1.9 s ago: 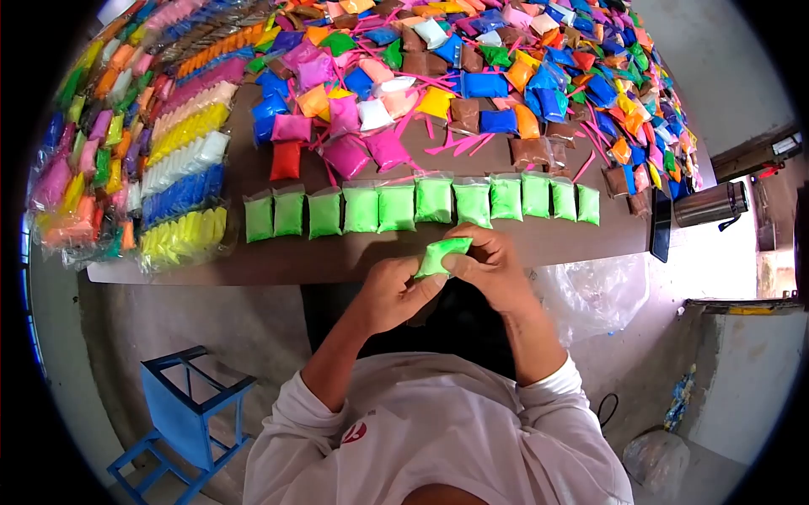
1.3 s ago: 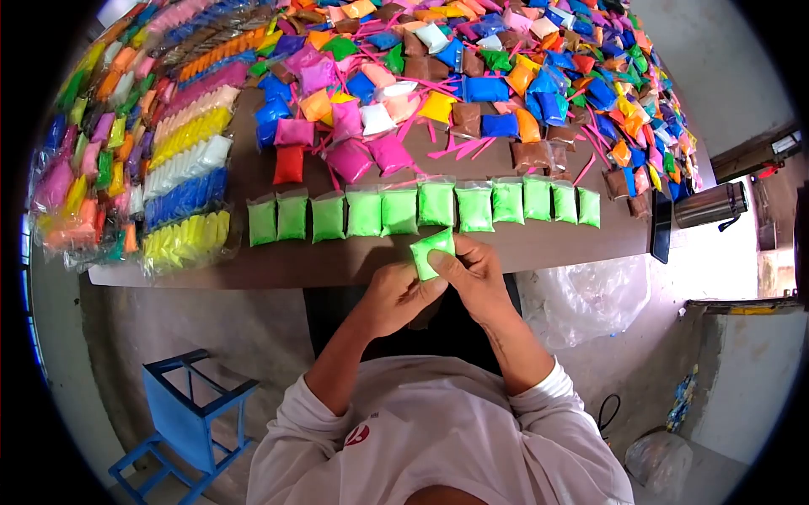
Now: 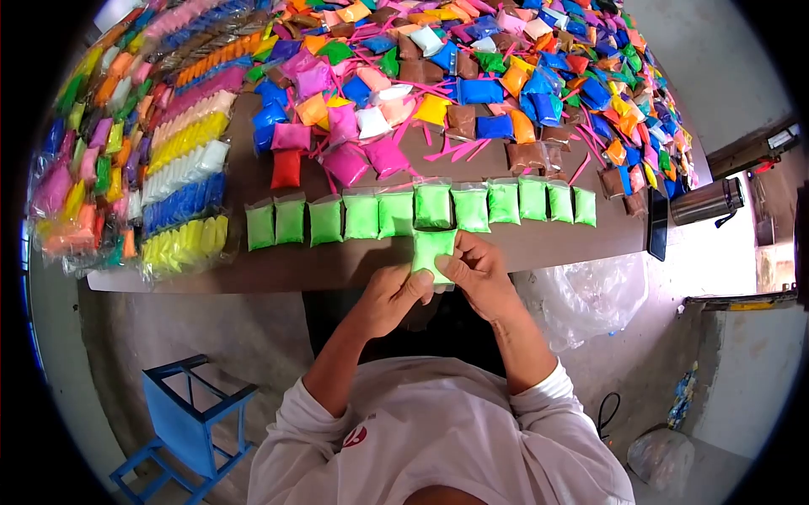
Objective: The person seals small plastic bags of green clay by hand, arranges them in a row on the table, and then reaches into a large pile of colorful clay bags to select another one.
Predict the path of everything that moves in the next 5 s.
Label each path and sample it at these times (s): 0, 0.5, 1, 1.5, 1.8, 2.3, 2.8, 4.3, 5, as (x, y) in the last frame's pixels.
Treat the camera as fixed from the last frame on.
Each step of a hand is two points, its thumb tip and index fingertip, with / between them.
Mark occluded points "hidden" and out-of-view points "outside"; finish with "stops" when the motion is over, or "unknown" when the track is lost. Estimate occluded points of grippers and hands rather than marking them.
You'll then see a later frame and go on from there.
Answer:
right hand: (440, 261)/(435, 255) (436, 256)/(431, 263) (443, 249)/(441, 249) (443, 258)/(438, 258) (451, 252)/(443, 252) (454, 250)/(442, 249) (439, 270)/(432, 262) (447, 263)/(441, 254) (446, 265)/(443, 259)

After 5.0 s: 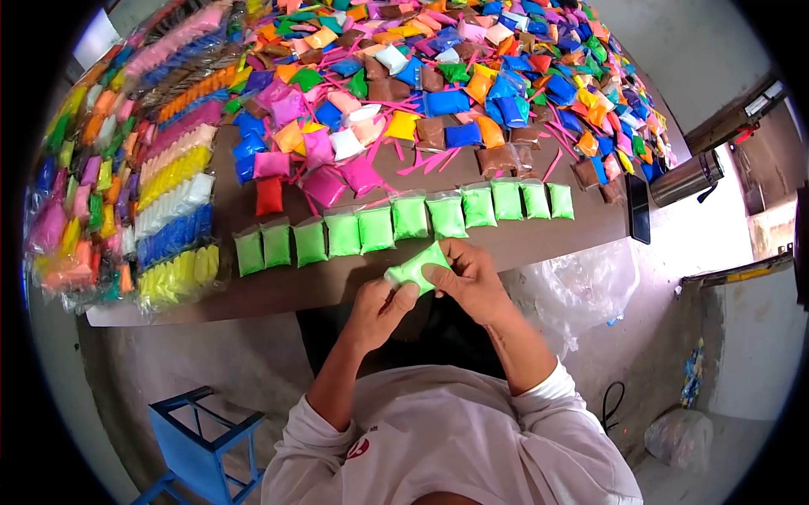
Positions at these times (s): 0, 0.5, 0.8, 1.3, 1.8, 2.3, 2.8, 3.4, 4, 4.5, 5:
small bag of green clay: (418, 268) (419, 294) (412, 288) (559, 210) (582, 203) stops
right hand: (425, 271)/(422, 266) (425, 280)/(420, 267) (411, 288)/(415, 284) (573, 205)/(563, 216) (591, 196)/(596, 201) (578, 199)/(585, 194) (545, 201)/(549, 193) (448, 226)/(454, 209) (377, 237)/(377, 219) (316, 259)/(305, 235) (491, 289)/(499, 300)

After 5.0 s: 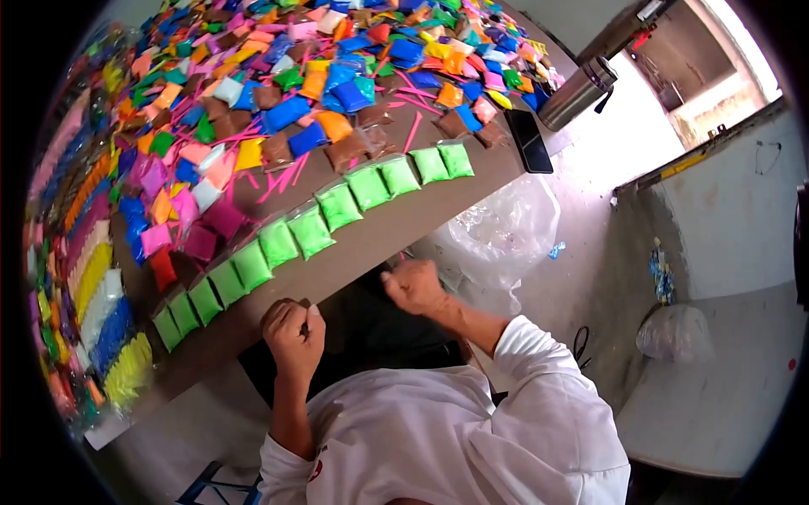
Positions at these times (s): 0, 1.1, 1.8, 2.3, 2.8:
left hand: (310, 305)/(301, 325) (306, 276)/(304, 300) (304, 275)/(305, 300) (303, 281)/(303, 305) (309, 289)/(304, 314)
right hand: (385, 280)/(399, 288) (464, 224)/(463, 217) (463, 220)/(463, 216) (496, 223)/(500, 226) (513, 219)/(519, 222)

